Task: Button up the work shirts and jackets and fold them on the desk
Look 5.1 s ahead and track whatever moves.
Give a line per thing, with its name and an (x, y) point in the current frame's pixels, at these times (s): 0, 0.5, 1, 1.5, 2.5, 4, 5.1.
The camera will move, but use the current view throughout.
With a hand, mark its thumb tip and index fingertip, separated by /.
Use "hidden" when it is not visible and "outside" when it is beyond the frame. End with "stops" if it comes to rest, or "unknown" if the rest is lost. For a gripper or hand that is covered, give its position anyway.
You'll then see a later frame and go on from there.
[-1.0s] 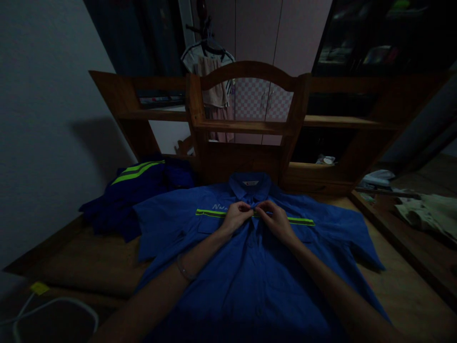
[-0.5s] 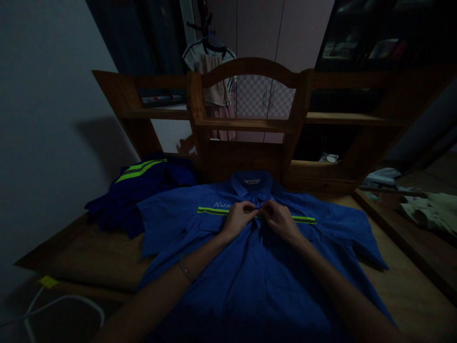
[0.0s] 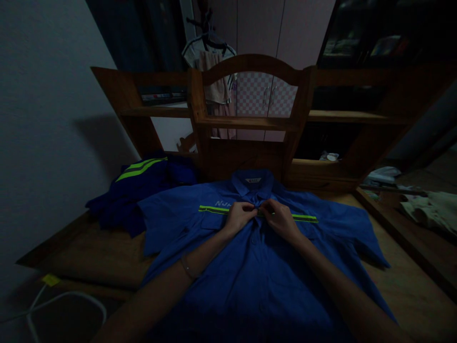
blue short-sleeved work shirt with thin neon stripe: (260, 253) (260, 255) (260, 254) (260, 254) (259, 253) (262, 267) (263, 283)
left hand: (257, 211)/(257, 209) (258, 210)/(259, 211) (259, 210)/(258, 208) (261, 211)/(258, 215) (259, 212)/(260, 213) (270, 259)/(269, 221) (276, 258)/(282, 235)
right hand: (263, 209)/(262, 209) (265, 210)/(263, 210) (265, 209)/(264, 209) (264, 207)/(263, 208) (263, 206)/(264, 209) (282, 248)/(276, 228) (308, 263)/(296, 249)

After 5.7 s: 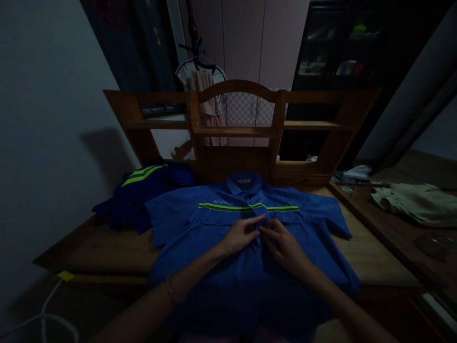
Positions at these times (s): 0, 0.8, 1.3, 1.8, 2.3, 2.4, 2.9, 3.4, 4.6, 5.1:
blue short-sleeved work shirt with thin neon stripe: (253, 248) (254, 248) (250, 238) (252, 234) (255, 239) (254, 241) (254, 243) stops
left hand: (263, 234)/(267, 215) (241, 222)/(241, 220) (248, 222)/(248, 221) (247, 226)/(250, 224) (250, 227)/(252, 223) (251, 227)/(251, 224) (255, 226)/(251, 226) (254, 230)/(255, 218) (252, 227)/(250, 228) (248, 231)/(248, 227)
right hand: (267, 237)/(257, 227) (267, 234)/(260, 221) (254, 221)/(250, 221) (253, 224)/(253, 226) (254, 229)/(255, 227) (254, 229)/(256, 227) (255, 230)/(256, 227) (258, 226)/(258, 229) (258, 230)/(255, 229) (256, 230)/(254, 227)

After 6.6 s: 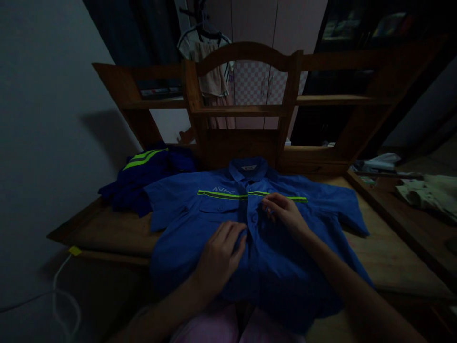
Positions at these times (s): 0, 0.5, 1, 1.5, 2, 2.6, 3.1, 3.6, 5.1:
left hand: (243, 239)/(250, 230) (255, 305)/(262, 284) (228, 285)/(225, 254) (184, 227)/(174, 219) (187, 196)/(191, 185) (253, 234)/(248, 220) (267, 243)/(258, 241) (255, 221)/(251, 229) (256, 279)/(251, 254)
right hand: (265, 201)/(263, 203) (267, 205)/(264, 209) (314, 286)/(294, 266) unknown

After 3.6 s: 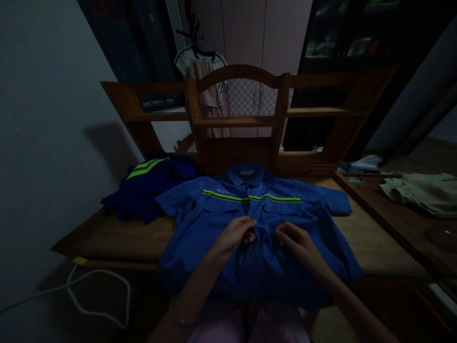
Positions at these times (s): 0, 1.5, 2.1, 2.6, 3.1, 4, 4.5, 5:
blue short-sleeved work shirt with thin neon stripe: (256, 234) (254, 232) (253, 235) (254, 234) (258, 231) (249, 201) stops
left hand: (258, 219)/(255, 227) (263, 270)/(256, 250) (263, 270)/(261, 252) (240, 201)/(244, 195) (241, 183)/(240, 171) (240, 143)/(238, 132) (257, 197)/(255, 195) (250, 205)/(251, 203)
right hand: (279, 232)/(277, 236) (293, 241)/(290, 238) (278, 278)/(267, 265) (274, 262)/(266, 252) (278, 260)/(268, 253) (263, 205)/(259, 197) (265, 191)/(260, 190) (260, 192)/(256, 195)

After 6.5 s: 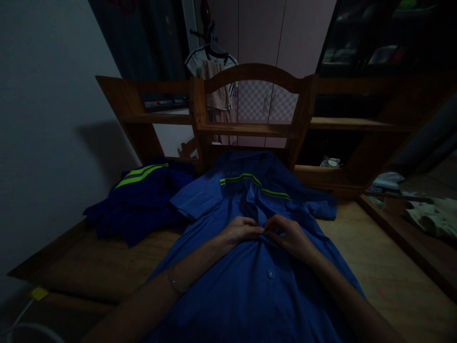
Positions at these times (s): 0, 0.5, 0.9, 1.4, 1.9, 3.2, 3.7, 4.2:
blue short-sleeved work shirt with thin neon stripe: (258, 233) (259, 234) (258, 234) (258, 234) (257, 234) (251, 236) (250, 238) (254, 242)
left hand: (266, 230)/(262, 230) (265, 232)/(261, 227) (268, 228)/(262, 218) (269, 229)/(263, 220) (268, 234)/(259, 227) (261, 230)/(268, 227) (261, 232)/(265, 227) (269, 237)/(275, 230)

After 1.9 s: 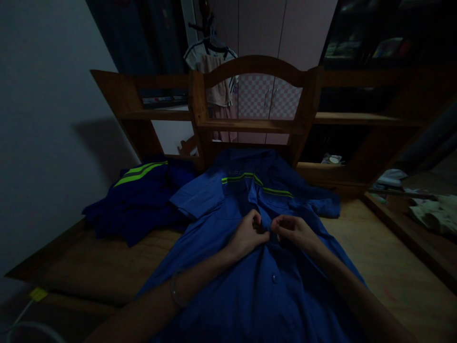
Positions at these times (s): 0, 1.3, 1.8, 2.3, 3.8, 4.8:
blue short-sleeved work shirt with thin neon stripe: (260, 233) (254, 236) (252, 238) (257, 241) (262, 274) (257, 256)
left hand: (271, 234)/(262, 226) (264, 229)/(270, 226) (264, 231)/(267, 226) (271, 236)/(278, 229) (156, 246)/(154, 235) (274, 334)/(268, 333)

